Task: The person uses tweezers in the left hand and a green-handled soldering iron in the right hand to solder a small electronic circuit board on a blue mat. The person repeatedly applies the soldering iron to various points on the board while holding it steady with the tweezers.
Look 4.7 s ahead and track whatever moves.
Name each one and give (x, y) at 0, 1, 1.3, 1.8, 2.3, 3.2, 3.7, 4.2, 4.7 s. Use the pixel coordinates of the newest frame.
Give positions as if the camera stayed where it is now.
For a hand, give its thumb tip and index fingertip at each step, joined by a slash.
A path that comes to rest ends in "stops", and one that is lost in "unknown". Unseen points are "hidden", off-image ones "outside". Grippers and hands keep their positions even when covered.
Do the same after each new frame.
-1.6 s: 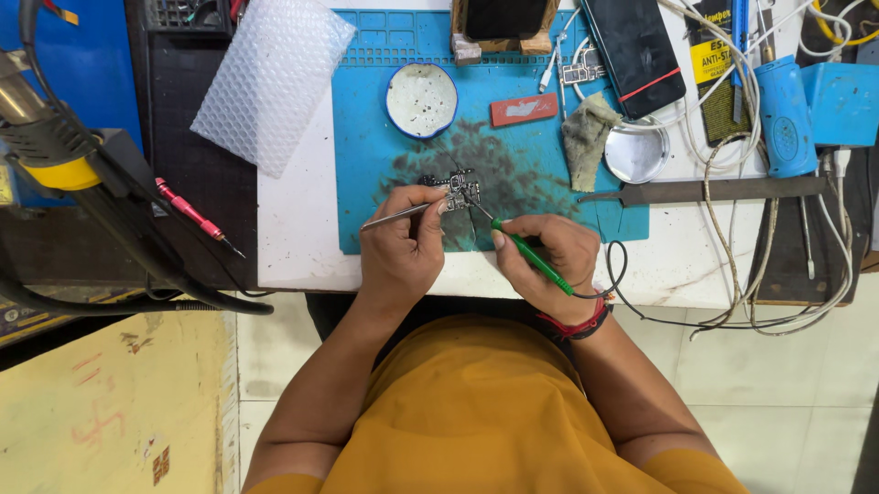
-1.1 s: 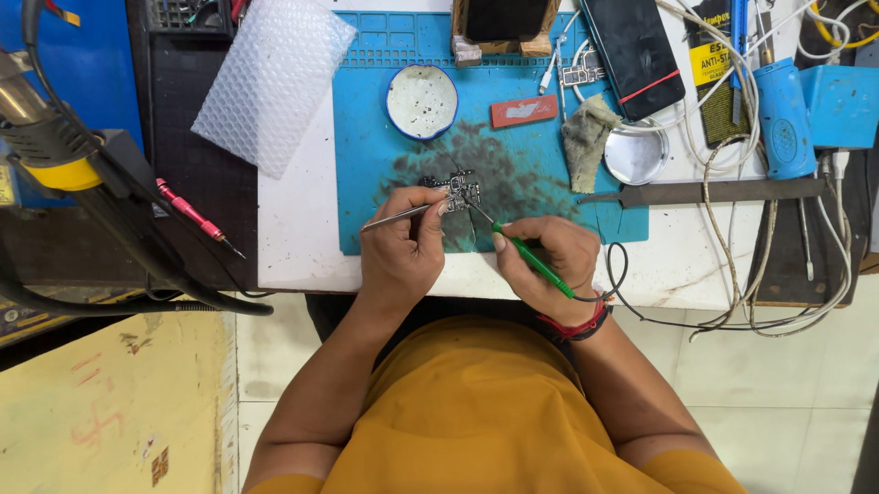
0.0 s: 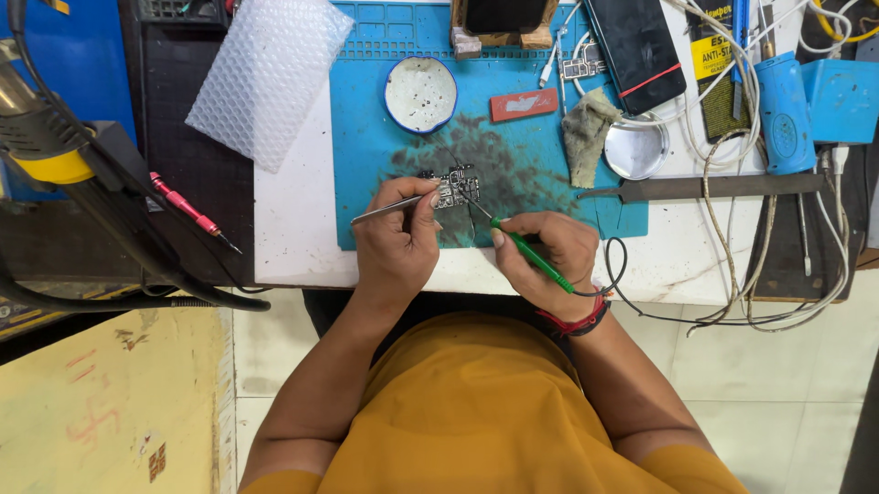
green-handled soldering iron: (521, 246) (518, 246) (518, 247) (519, 248) (522, 247) (527, 246) (550, 243) (492, 211) (490, 194)
right hand: (501, 232)/(508, 227) (496, 237)/(506, 230) (498, 235)/(507, 231) (499, 238)/(508, 234) (502, 233)/(511, 229) (507, 229)/(515, 228) (523, 221)/(517, 203) (471, 223)/(468, 183) (463, 214)/(470, 177)

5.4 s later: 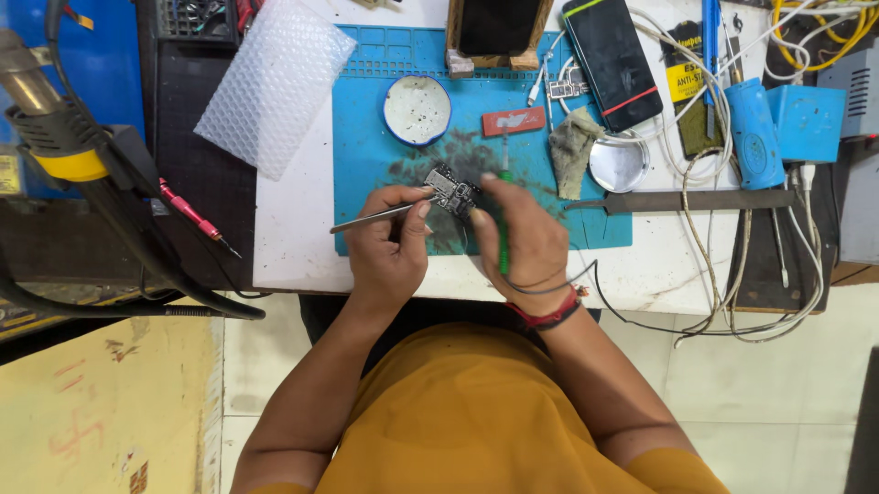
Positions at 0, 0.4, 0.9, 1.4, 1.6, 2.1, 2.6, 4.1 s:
metal tweezers: (383, 215) (402, 215) stops
green-handled soldering iron: (504, 209) (527, 248) (516, 254) (516, 255) (515, 255) (515, 252) (517, 252) (523, 254)
right hand: (477, 214)/(488, 181) (513, 241)/(516, 228) (500, 244)/(504, 237) (499, 245)/(504, 238) (497, 246)/(503, 237) (497, 242)/(503, 234) (499, 243)/(505, 234) (505, 245)/(511, 239)

